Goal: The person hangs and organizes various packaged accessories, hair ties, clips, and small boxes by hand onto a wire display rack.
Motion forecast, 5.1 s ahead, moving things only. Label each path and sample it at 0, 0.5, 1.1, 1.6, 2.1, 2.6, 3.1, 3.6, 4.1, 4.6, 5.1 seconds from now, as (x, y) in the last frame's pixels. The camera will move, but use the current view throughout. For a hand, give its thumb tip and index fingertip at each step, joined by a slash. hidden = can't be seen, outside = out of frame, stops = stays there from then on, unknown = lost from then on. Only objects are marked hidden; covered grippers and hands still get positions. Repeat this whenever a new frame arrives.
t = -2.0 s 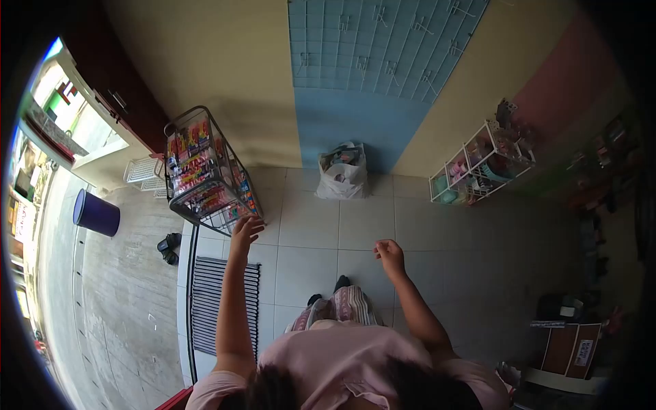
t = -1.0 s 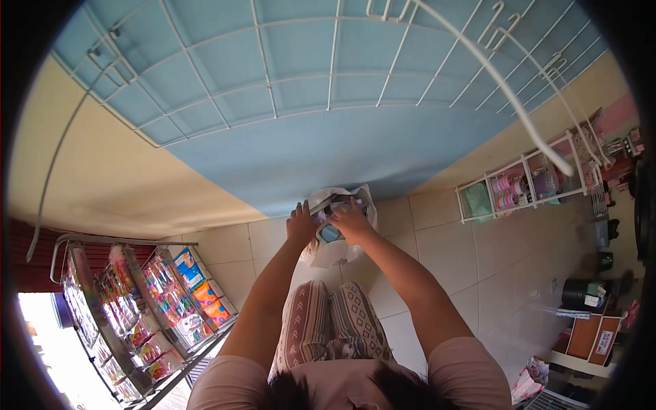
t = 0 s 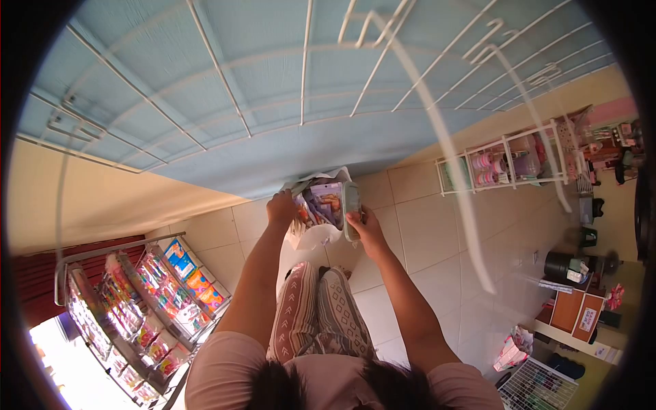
green case with orange and blue puffs: (351, 210) (357, 293) outside hidden hidden hidden hidden hidden hidden hidden hidden
green case with beige and coral puffs: (301, 188) (291, 294) outside hidden hidden outside outside outside hidden hidden hidden
left hand: (295, 203)/(287, 197) (288, 294)/(303, 273) outside/(334, 386) unknown
right hand: (349, 215)/(353, 206) (359, 295)/(368, 261) outside/(522, 359) unknown

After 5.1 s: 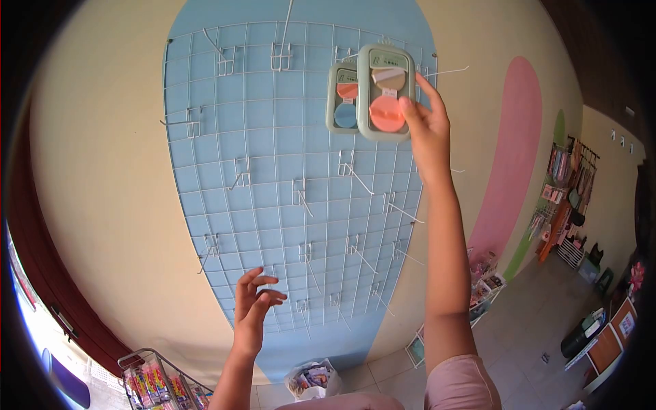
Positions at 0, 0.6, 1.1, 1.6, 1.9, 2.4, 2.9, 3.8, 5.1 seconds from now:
green case with beige and coral puffs: (386, 92) (382, 96) (370, 101) hidden hidden hidden hidden hidden hidden
left hand: (266, 295)/(260, 269) (222, 341)/(219, 327) (230, 356)/(228, 346) (236, 367)/(239, 360) (253, 377)/(258, 375) (294, 386)/(297, 388) (310, 393)/(306, 385) (322, 400)/(321, 394) (280, 397)/(281, 390)
right hand: (403, 98)/(414, 76) (399, 98)/(410, 81) (380, 104)/(392, 88) (382, 146)/(388, 134) (367, 307)/(362, 299) (331, 395)/(335, 397) (324, 381)/(326, 381) (314, 386)/(318, 379) (317, 376)/(322, 373)

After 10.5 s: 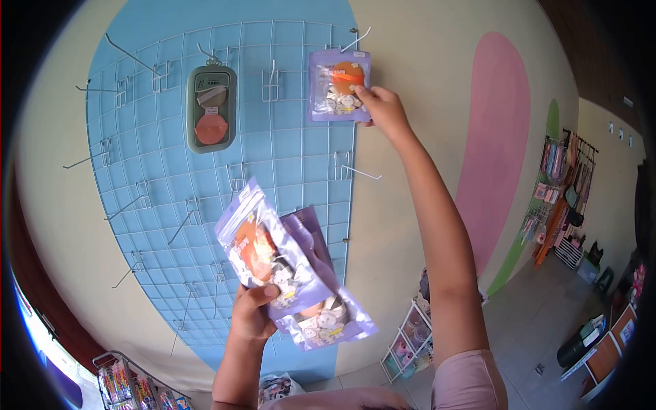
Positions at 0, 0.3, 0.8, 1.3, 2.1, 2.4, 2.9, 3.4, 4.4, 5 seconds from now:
purple packet with orange puff: (266, 251) (278, 228) (299, 167) (377, 69) (326, 85) (326, 85) (326, 85) hidden hidden hidden
purple packet with orange puff: (323, 313) (339, 283) (333, 244) (327, 241) (313, 201) (367, 69) (351, 78) (335, 85) stops
purple packet with orange puff: (305, 241) (316, 212) (276, 236) (271, 234) (261, 221) (297, 221) (297, 226) (303, 186) (369, 62) (373, 63)
left hand: (272, 291)/(280, 248) (295, 262)/(293, 234) (324, 255)/(308, 227) (317, 260)/(307, 230) (301, 224)/(290, 205) (302, 223)/(294, 208) (298, 227)/(291, 212) (292, 201)/(276, 180) (276, 277)/(263, 246) (221, 376)/(216, 364)
right hand: (358, 87)/(359, 100) (345, 162)/(356, 154) (343, 159)/(348, 151) (407, 78)/(409, 80) (336, 188)/(343, 180) (391, 68)/(390, 76) (371, 73)/(372, 79) (333, 175)/(337, 170) (397, 47)/(385, 60) (400, 54)/(387, 64)

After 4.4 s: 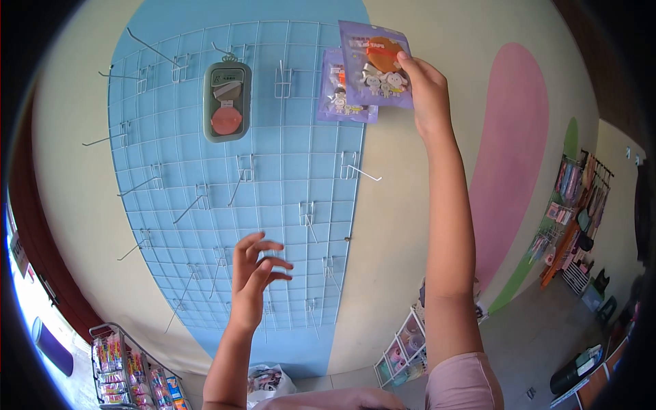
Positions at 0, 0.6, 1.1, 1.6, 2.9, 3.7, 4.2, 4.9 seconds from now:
purple packet with orange puff: (376, 66) (380, 67) (365, 81) hidden hidden hidden hidden (349, 86)
clear sheet of adhesive tabs: hidden hidden hidden hidden hidden (219, 367) (245, 358) (380, 76)
clear sheet of adhesive tabs: hidden hidden hidden hidden hidden (203, 377) (233, 365) (313, 193)
small clear pink box: hidden hidden hidden hidden (267, 382) (207, 376) (237, 383) (290, 262)
left hand: (268, 263)/(261, 234) (209, 355)/(206, 343) (212, 364)/(209, 353) (189, 377)/(192, 372) (264, 404)/(264, 395) (194, 364)/(210, 368) (231, 367)/(250, 369) (289, 218)/(313, 230)
right hand: (403, 52)/(393, 65) (406, 59)/(395, 69) (385, 69)/(382, 82) (404, 212)/(397, 198) (272, 377)/(273, 380) (238, 376)/(227, 375) (280, 373)/(280, 353) (411, 91)/(416, 71)

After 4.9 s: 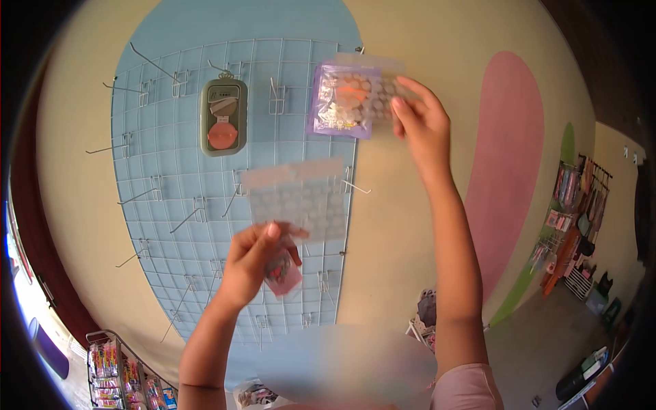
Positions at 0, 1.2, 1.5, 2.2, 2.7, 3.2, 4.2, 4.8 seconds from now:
clear sheet of adhesive tabs: (366, 90) (356, 57) (353, 77) (344, 80) hidden hidden hidden hidden
clear sheet of adhesive tabs: (296, 202) (288, 176) (288, 175) (388, 66) (374, 78) (359, 83) stops
small clear pink box: (281, 273) (276, 241) (277, 238) (274, 239) (253, 257) (225, 291) (138, 230) (154, 210)
left hand: (276, 227)/(301, 240) (268, 191)/(291, 208) (269, 191)/(290, 206) (243, 182)/(289, 216) (222, 210)/(254, 246) (182, 264)/(212, 270) (109, 240)/(104, 216) (112, 228)/(110, 203)
right hand: (395, 103)/(401, 83) (384, 82)/(375, 67) (340, 100)/(342, 81) (381, 75)/(383, 80) (363, 88)/(360, 89) (216, 306)/(212, 262) (103, 242)/(119, 214) (116, 221)/(131, 209)

